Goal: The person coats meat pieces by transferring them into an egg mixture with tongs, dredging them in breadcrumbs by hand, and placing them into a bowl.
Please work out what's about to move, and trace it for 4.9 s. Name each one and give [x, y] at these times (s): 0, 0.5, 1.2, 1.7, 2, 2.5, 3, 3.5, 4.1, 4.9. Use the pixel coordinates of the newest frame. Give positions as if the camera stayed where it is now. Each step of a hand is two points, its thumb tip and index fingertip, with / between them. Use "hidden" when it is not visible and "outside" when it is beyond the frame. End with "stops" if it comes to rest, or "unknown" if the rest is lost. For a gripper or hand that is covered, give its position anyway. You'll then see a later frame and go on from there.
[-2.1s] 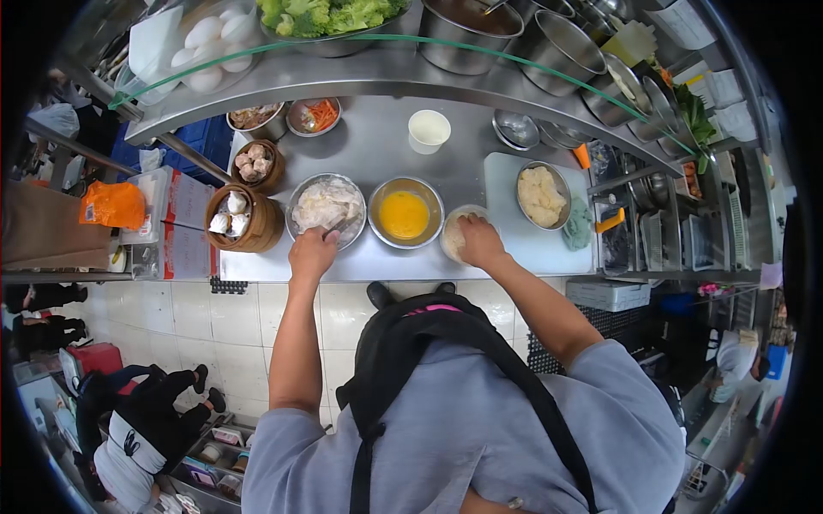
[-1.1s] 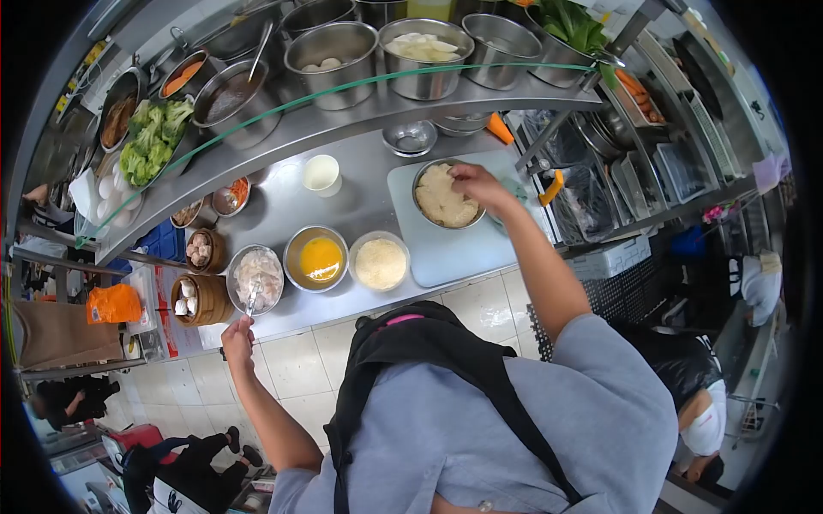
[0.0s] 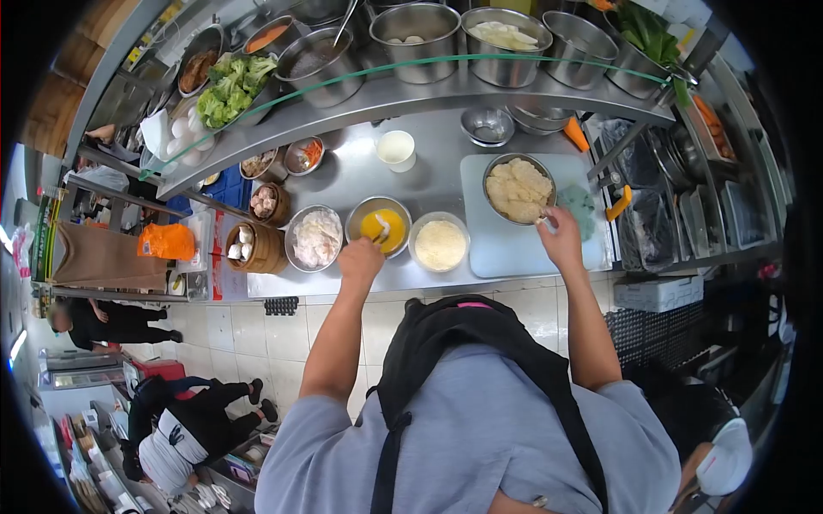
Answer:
metal tongs: [381, 236] [368, 239] [363, 235] [371, 231] [353, 226] [354, 236] [345, 237] [405, 244] [361, 241] [320, 245]
meat piece: [385, 225] [375, 234] [373, 233] [381, 232] [369, 214] [368, 219] [361, 217] [430, 245] stops
left hand: [376, 244]/[364, 249] [364, 241]/[350, 242] [356, 235]/[343, 229] [367, 229]/[355, 226] [343, 231]/[337, 235] [345, 245]/[340, 247] [342, 247]/[336, 248] [393, 248]/[388, 250] [348, 255]/[347, 258] [310, 259]/[312, 263]
right hand: [539, 223]/[545, 211] [526, 237]/[527, 231] [503, 233]/[504, 225] [485, 235]/[485, 225] [443, 247]/[435, 227] [436, 258]/[424, 231] [447, 235]/[437, 220] [446, 212]/[445, 203] [431, 254]/[433, 238] [423, 256]/[425, 254]

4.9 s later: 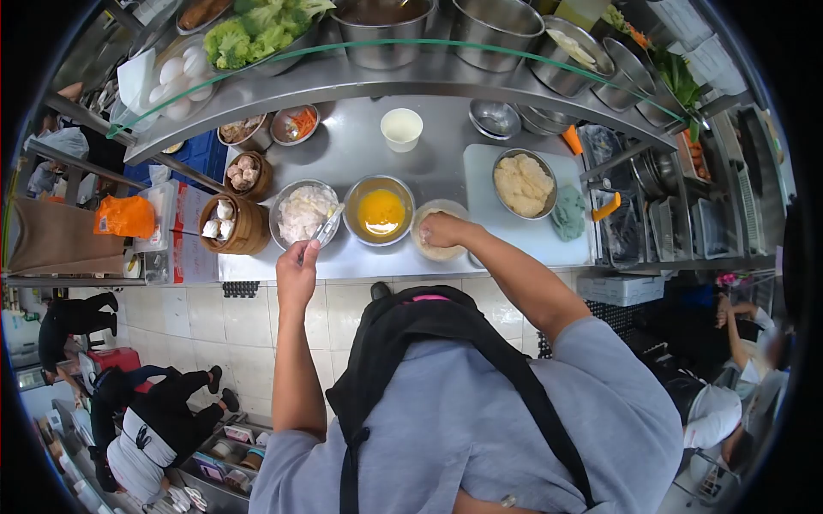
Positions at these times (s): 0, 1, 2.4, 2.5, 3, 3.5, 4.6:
metal tongs: [327, 225] [325, 229] [307, 224] [304, 224] [313, 226] stops
left hand: [316, 241]/[314, 246] [315, 245]/[312, 249] [298, 240]/[301, 245] [297, 241]/[300, 247] [305, 241]/[306, 246] [309, 233]/[310, 238] [308, 233]/[308, 238]
right hand: [427, 242]/[427, 240] [446, 238]/[436, 226] [438, 234]/[439, 218] [442, 230]/[443, 217] [441, 240]/[442, 237] [431, 232]/[433, 227] [441, 236]/[441, 233]

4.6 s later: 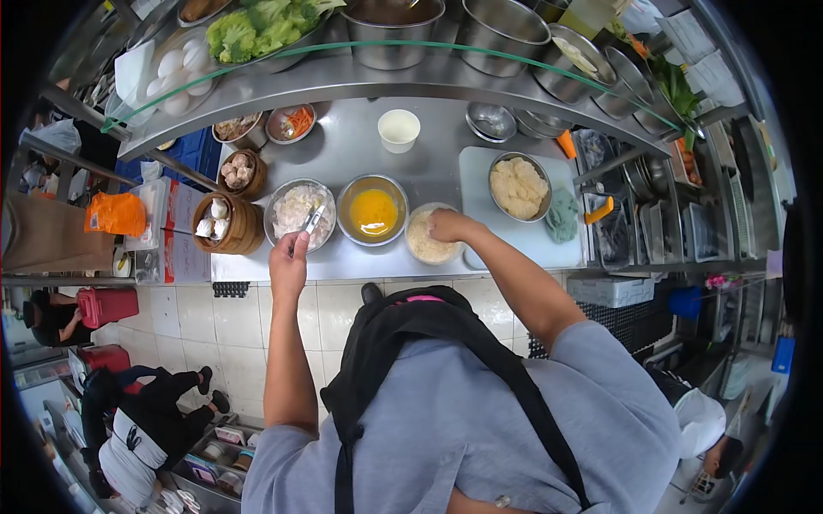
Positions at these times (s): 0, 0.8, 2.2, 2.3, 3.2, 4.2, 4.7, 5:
metal tongs: [311, 221] [308, 229] [306, 228] [306, 227] [305, 228] [307, 219] [288, 196] [290, 206]
meat piece: [431, 230] [432, 238] [432, 232] [428, 238] [429, 232] [420, 227] [474, 202] [522, 183]
left hand: [305, 234]/[305, 238] [303, 242]/[301, 246] [302, 242]/[301, 246] [302, 241]/[301, 245] [298, 242]/[299, 246] [302, 234]/[292, 232] [278, 211]/[274, 212] [276, 223]/[274, 225]
right hand: [437, 238]/[436, 234] [438, 227]/[436, 218] [437, 233]/[437, 229] [433, 245]/[435, 240] [430, 231]/[433, 226] [428, 235]/[429, 228] [476, 205]/[475, 201] [527, 188]/[530, 187]

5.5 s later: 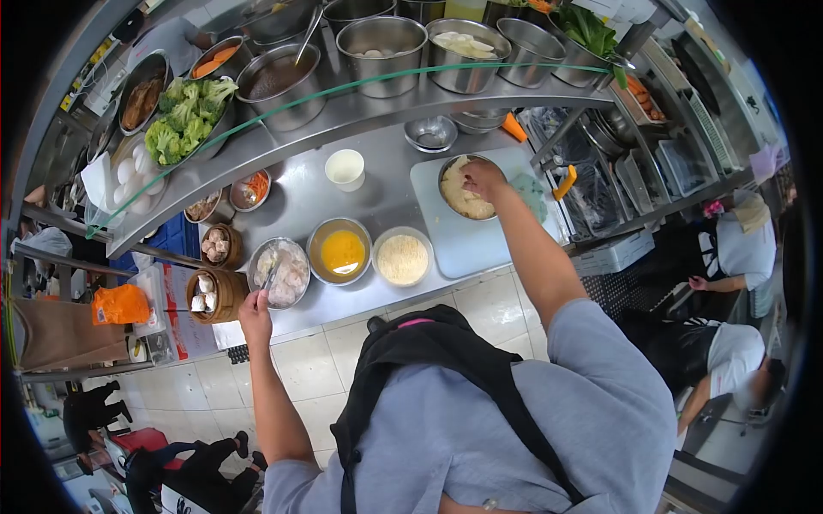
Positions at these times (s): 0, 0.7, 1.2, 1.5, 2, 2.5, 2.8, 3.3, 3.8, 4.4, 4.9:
metal tongs: [281, 265] [309, 262] [337, 254] [324, 253] [335, 255] [316, 254] [329, 269] [318, 270] [371, 258] [279, 278] [280, 274]
meat piece: hidden [323, 250] [349, 248] [341, 251] [346, 251] [325, 236] [337, 252] [325, 252] [401, 259] [397, 259] [393, 259]
right hand: [460, 171]/[460, 169] [436, 181]/[437, 177] [411, 233]/[409, 229] [404, 263]/[391, 247] [402, 255]/[389, 240] [405, 264]/[390, 241] [405, 263]/[391, 245] [412, 243]/[401, 232] [409, 244]/[403, 232] [403, 257]/[393, 242] [394, 266]/[390, 264]

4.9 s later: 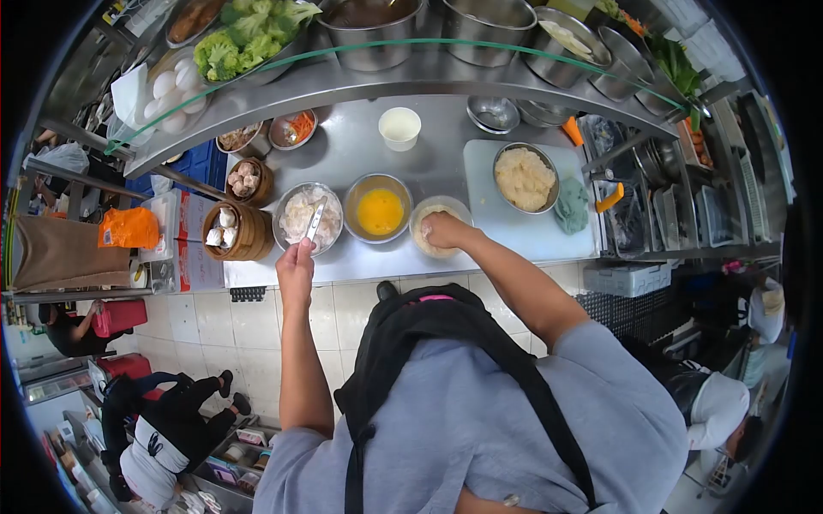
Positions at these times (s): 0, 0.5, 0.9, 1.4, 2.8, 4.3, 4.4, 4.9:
right hand: [430, 238]/[425, 234] [438, 236]/[432, 219] [443, 222]/[439, 216] [436, 232]/[438, 207] [439, 221]/[444, 210] [436, 233]/[437, 215] [437, 231]/[437, 214] [440, 221]/[441, 215]

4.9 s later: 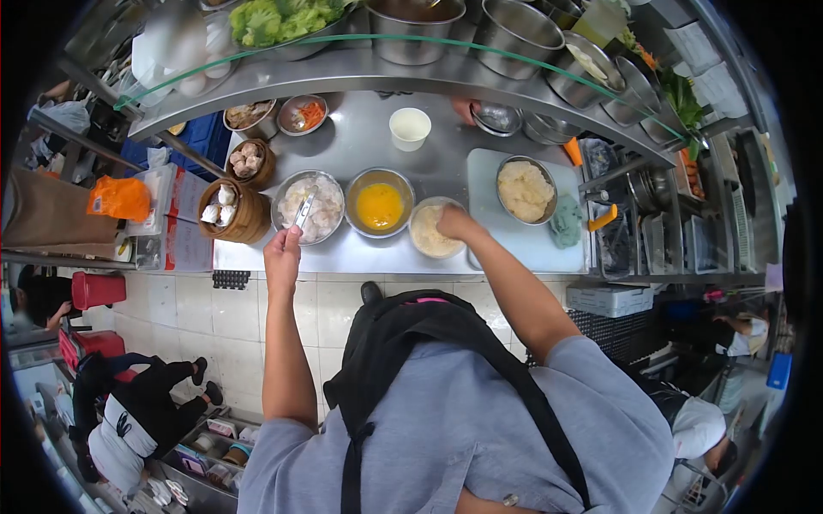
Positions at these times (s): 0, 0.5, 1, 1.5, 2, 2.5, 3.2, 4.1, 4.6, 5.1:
metal tongs: [302, 213] [292, 226] [295, 213] [284, 197] [327, 191] [347, 193] [370, 209] [359, 205] [370, 202] [416, 223]
meat piece: [437, 225] [430, 225] [427, 225] [513, 198] [533, 194] hidden hidden hidden hidden hidden
meat piece: hidden hidden hidden hidden [346, 181] [364, 188] [376, 211] [371, 196] [380, 192] [433, 233]
left hand: [295, 227]/[303, 238] [287, 239]/[275, 240] [291, 225]/[280, 227] [271, 208]/[264, 220] [315, 198]/[308, 212] [341, 198]/[330, 205] [364, 204]/[351, 217] [347, 208]/[337, 219] [353, 211]/[344, 223] [407, 228]/[390, 240]
right hand: [440, 223]/[441, 217] [433, 233]/[440, 214] [436, 229]/[434, 221] [512, 203]/[511, 197] [551, 206]/[550, 198] [546, 214]/[544, 211] [476, 229]/[469, 216] [437, 238]/[428, 216] [455, 217]/[450, 205] [446, 229]/[441, 212]

